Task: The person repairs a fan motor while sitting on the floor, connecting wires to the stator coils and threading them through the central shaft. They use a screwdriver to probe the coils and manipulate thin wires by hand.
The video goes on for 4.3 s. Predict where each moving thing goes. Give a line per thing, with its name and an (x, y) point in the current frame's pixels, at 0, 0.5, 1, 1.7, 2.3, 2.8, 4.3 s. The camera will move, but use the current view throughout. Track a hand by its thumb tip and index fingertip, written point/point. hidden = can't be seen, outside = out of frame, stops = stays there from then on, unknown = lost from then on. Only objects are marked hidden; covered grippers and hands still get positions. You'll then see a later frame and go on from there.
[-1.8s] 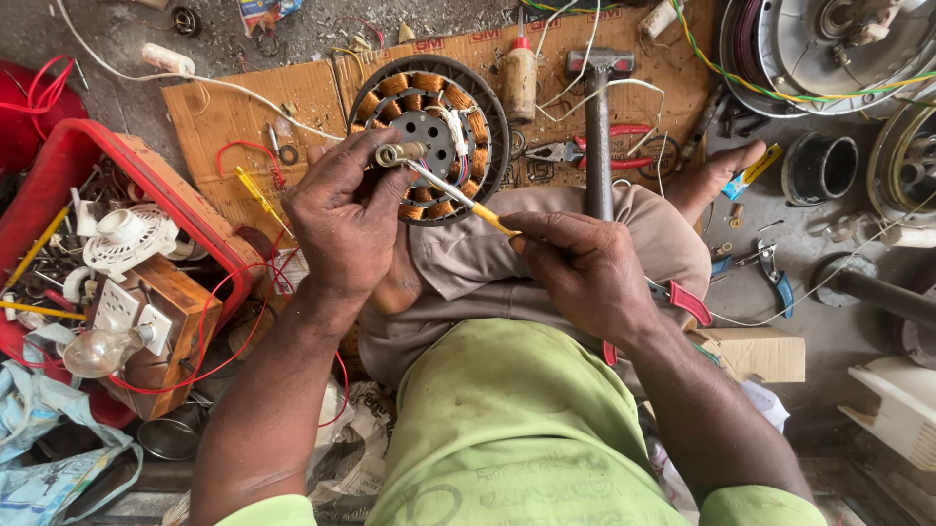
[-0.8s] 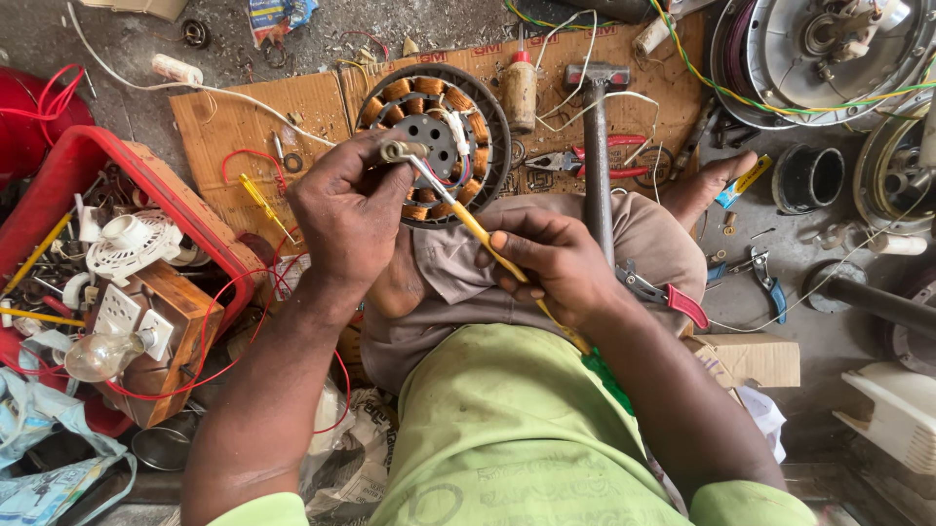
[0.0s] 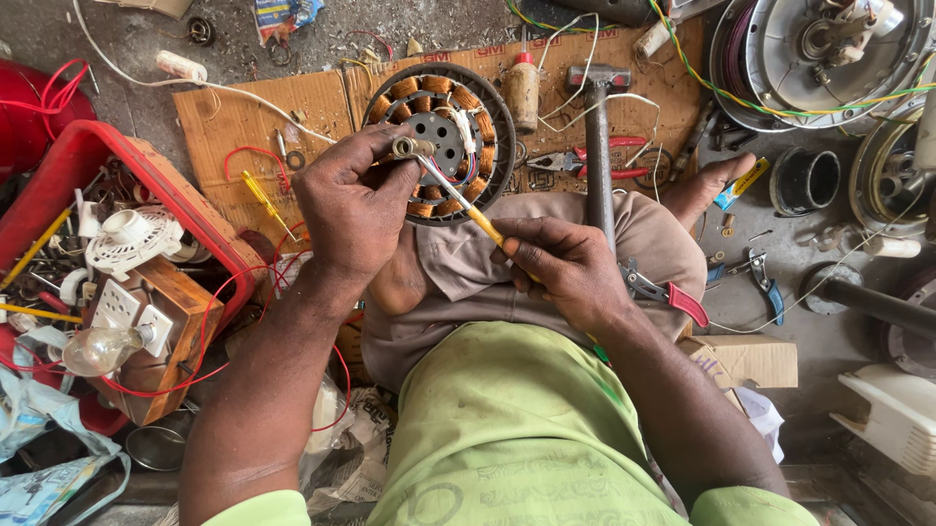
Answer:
copper-wound fan stator with shaft: (430, 146) (430, 148) (413, 150) (396, 146) (381, 155) (376, 162) (421, 131)
long green-handled screwdriver: (509, 251) (516, 274) (729, 357) (746, 313) (761, 274) stops
left hand: (415, 159)/(407, 127) (410, 165)/(403, 138) (347, 176)/(340, 147) (294, 186)/(286, 159) (260, 204)/(256, 179) (250, 218)/(244, 192) (224, 205)/(238, 198)
right hand: (513, 248)/(500, 232) (496, 241)/(481, 237) (717, 276)/(728, 271) (339, 195)/(358, 198) (310, 206)/(325, 204) (317, 218)/(343, 228) (528, 253)/(557, 220)

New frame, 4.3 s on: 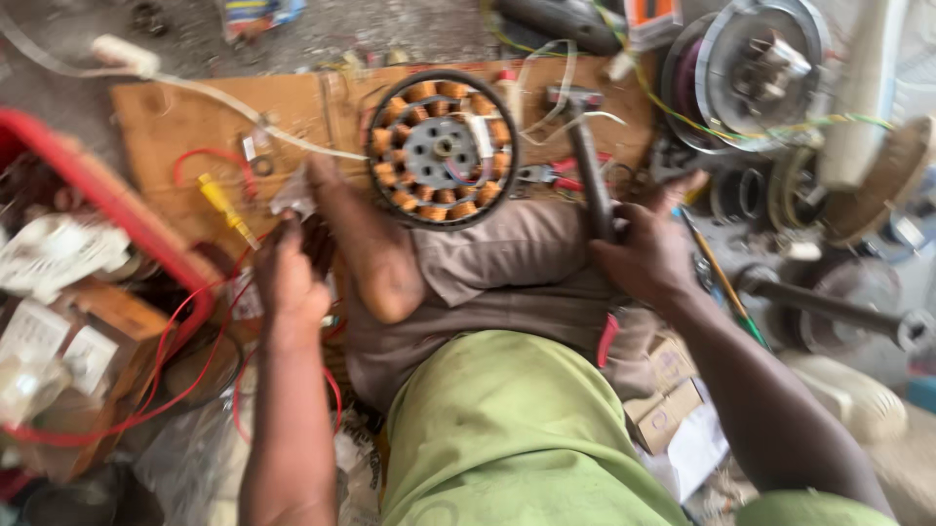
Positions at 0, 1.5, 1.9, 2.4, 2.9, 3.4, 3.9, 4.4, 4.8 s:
copper-wound fan stator with shaft: (440, 150) (440, 150) (440, 150) (465, 139) (458, 191) (456, 205) (460, 125) (464, 129) (457, 137)
small yellow tester screwdriver: (227, 209) (228, 154) (452, 296) (539, 206) (532, 143) (526, 175) (575, 266) (558, 274) hidden
metal-handled hammer: (589, 168) (633, 180) stops
left hand: (296, 205)/(310, 197) (204, 37)/(203, 54) (421, 194)/(417, 178) (540, 97)/(522, 114) (495, 82)/(507, 94) (488, 112)/(501, 138) (508, 109)/(489, 79) (495, 134)/(489, 97) (457, 124)/(464, 95)
right hand: (598, 247)/(617, 216) (654, 75)/(653, 66) (518, 203)/(490, 158) (625, 205)/(610, 188) (621, 159)/(605, 137) (578, 194)/(570, 169) (582, 271)/(576, 249) (476, 156)/(483, 149) (468, 136)/(464, 116)

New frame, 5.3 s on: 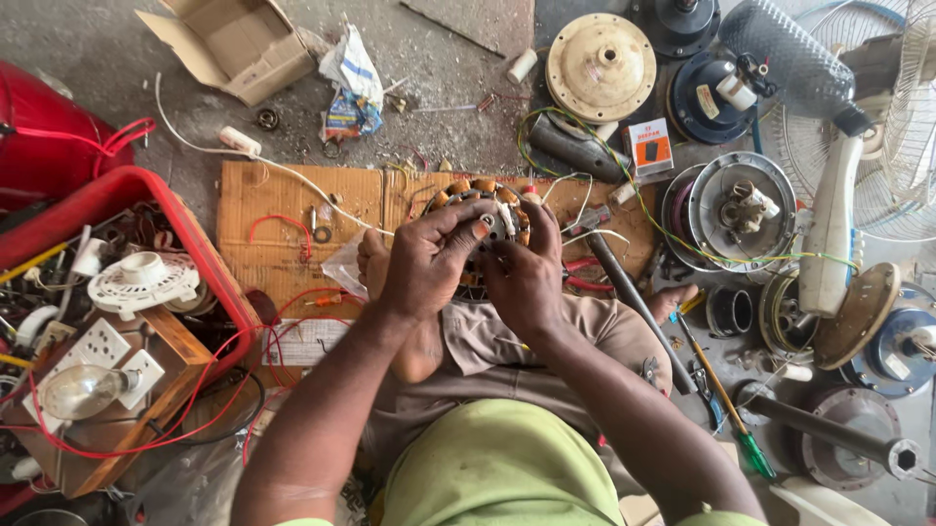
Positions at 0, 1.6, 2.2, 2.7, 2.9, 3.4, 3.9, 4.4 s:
copper-wound fan stator with shaft: (480, 228) (437, 235) stops
small yellow tester screwdriver: hidden hidden (672, 412) (697, 410) stops
metal-handled hammer: (632, 297) (632, 297) (632, 297) (632, 297) (632, 297) (609, 277) (620, 282) (651, 282)
red-handled wire cutter: (684, 384) (684, 384) (673, 408) (663, 385) stops
left hand: (484, 227)/(491, 205) (421, 310)/(419, 296) (405, 267)/(413, 267) (369, 320)/(391, 324) (378, 296)/(409, 297) (492, 293)/(504, 307) (472, 280)/(480, 287) (563, 266)/(559, 255)
right hand: (485, 254)/(489, 239) (666, 384)/(680, 363) (694, 385)/(689, 392) (750, 364)/(747, 364) (769, 381)/(760, 365) (712, 357)/(703, 345) (715, 352)/(706, 338) (754, 297)/(749, 299)

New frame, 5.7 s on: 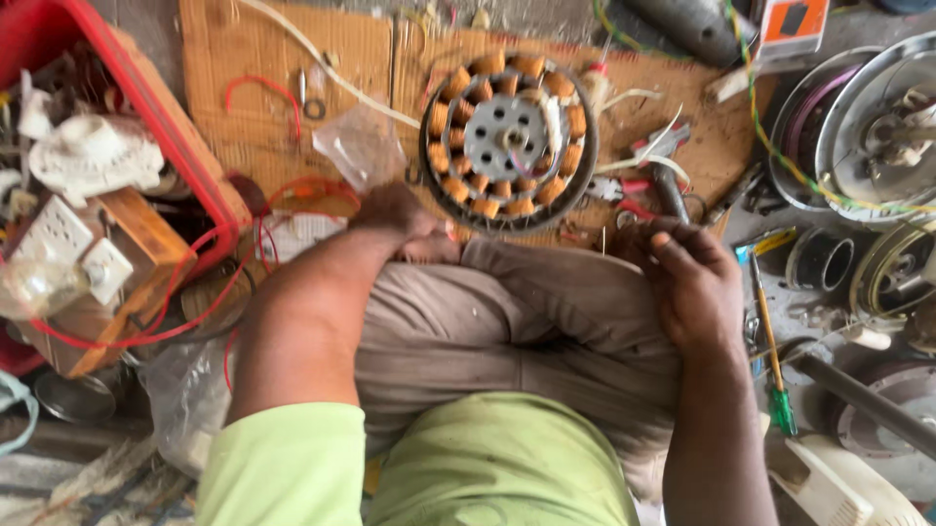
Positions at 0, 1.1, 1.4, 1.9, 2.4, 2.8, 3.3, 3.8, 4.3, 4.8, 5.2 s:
copper-wound fan stator with shaft: (506, 136) (506, 136) (506, 136) (520, 206) (494, 258) (495, 313) (444, 422) (462, 414) (529, 398) (519, 410) (515, 412)
small yellow tester screwdriver: hidden hidden hidden hidden hidden hidden hidden (705, 411) (810, 446) (574, 417) (560, 429)
metal-handled hammer: (670, 197) (666, 195) (672, 294) stops
left hand: (445, 220)/(421, 207) (355, 147)/(353, 145) (290, 154)/(294, 153) (483, 286)/(436, 247) (479, 394)/(459, 339) (448, 366)/(464, 354) (387, 474)/(390, 482) (494, 420)/(506, 408) (565, 381)/(566, 392) (553, 393)/(556, 401) (541, 395)/(549, 404)
right hand: (659, 238)/(654, 225) (640, 228)/(637, 216) (582, 209)/(592, 165) (545, 291)/(570, 228) (510, 348)/(546, 280) (567, 401)/(548, 347) (726, 489)/(741, 479) (749, 426)/(758, 423) (815, 459)/(824, 448) (583, 485)/(579, 452) (565, 485)/(564, 459)

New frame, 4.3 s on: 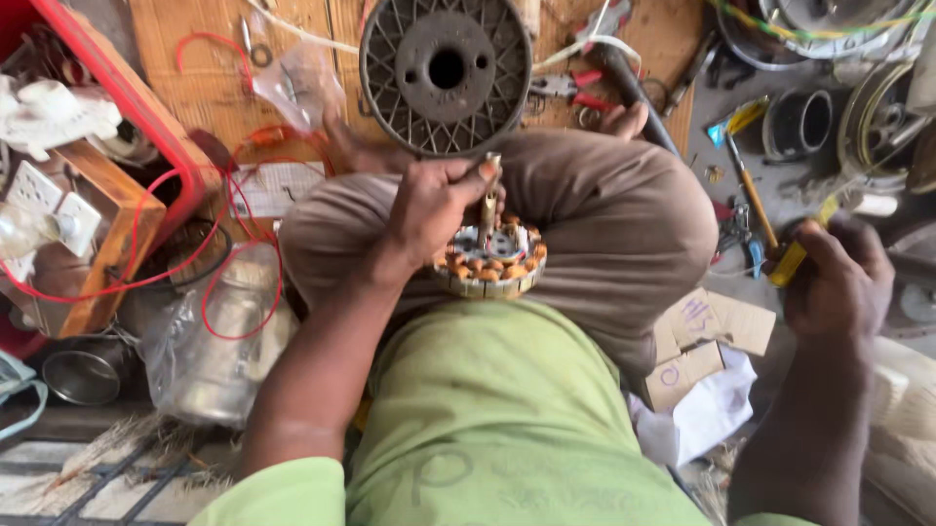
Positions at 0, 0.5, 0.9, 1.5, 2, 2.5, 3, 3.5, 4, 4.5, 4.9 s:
copper-wound fan stator with shaft: (490, 253) (480, 263) (474, 263) (494, 259) (465, 232) (441, 264) (444, 262) (444, 266) (427, 256) (425, 281) (426, 282)
small yellow tester screwdriver: (803, 244) (512, 240) (487, 239) (570, 274) (622, 260) (534, 346) hidden hidden hidden hidden hidden
left hand: (492, 167)/(501, 190) (475, 172)/(486, 193) (459, 171)/(476, 191) (485, 226)/(489, 204) (439, 214)/(441, 184) (423, 232)/(419, 219) (411, 221)/(420, 198) (412, 225)/(423, 203) (391, 219)/(407, 198) (397, 246)/(414, 225) (397, 246)/(415, 229)
right hand: (795, 221)/(803, 207) (520, 258)/(515, 233) (497, 258)/(493, 231) (593, 303)/(590, 265) (624, 297)/(623, 263) (439, 260)/(443, 250) (439, 254)/(442, 243) (430, 260)/(437, 243) (421, 259)/(412, 239) (426, 291)/(416, 272) (429, 289)/(432, 273)

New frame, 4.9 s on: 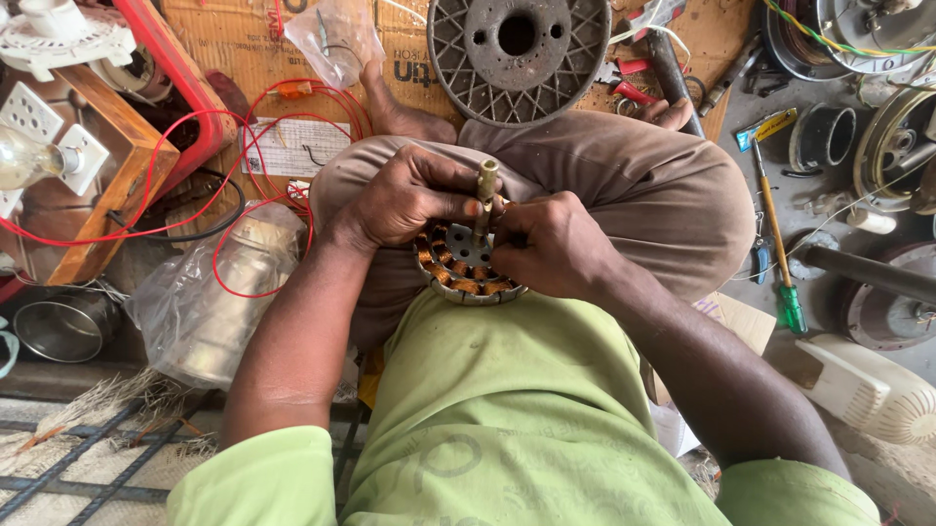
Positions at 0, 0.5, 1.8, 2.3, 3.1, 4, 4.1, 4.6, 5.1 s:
copper-wound fan stator with shaft: (471, 253) (478, 250) (495, 240) (502, 245) (494, 246) (500, 246) (499, 246) (510, 243) (520, 239)
small yellow tester screwdriver: hidden hidden (619, 311) (581, 258) hidden (571, 254) (574, 253) (584, 205) (614, 238)
left hand: (478, 212)/(498, 196) (475, 215)/(497, 195) (513, 184)/(525, 180) (510, 218)/(516, 195) (504, 217)/(511, 203) (511, 219)/(516, 203) (510, 219)/(516, 202) (514, 217)/(512, 203) (517, 209)/(523, 187)
right hand: (500, 256)/(502, 241) (511, 226)/(505, 208) (617, 312)/(626, 283) (591, 279)/(581, 243) (555, 234)/(531, 228) (566, 259)/(559, 230) (568, 257)/(562, 229) (600, 219)/(578, 198) (605, 251)/(596, 224)

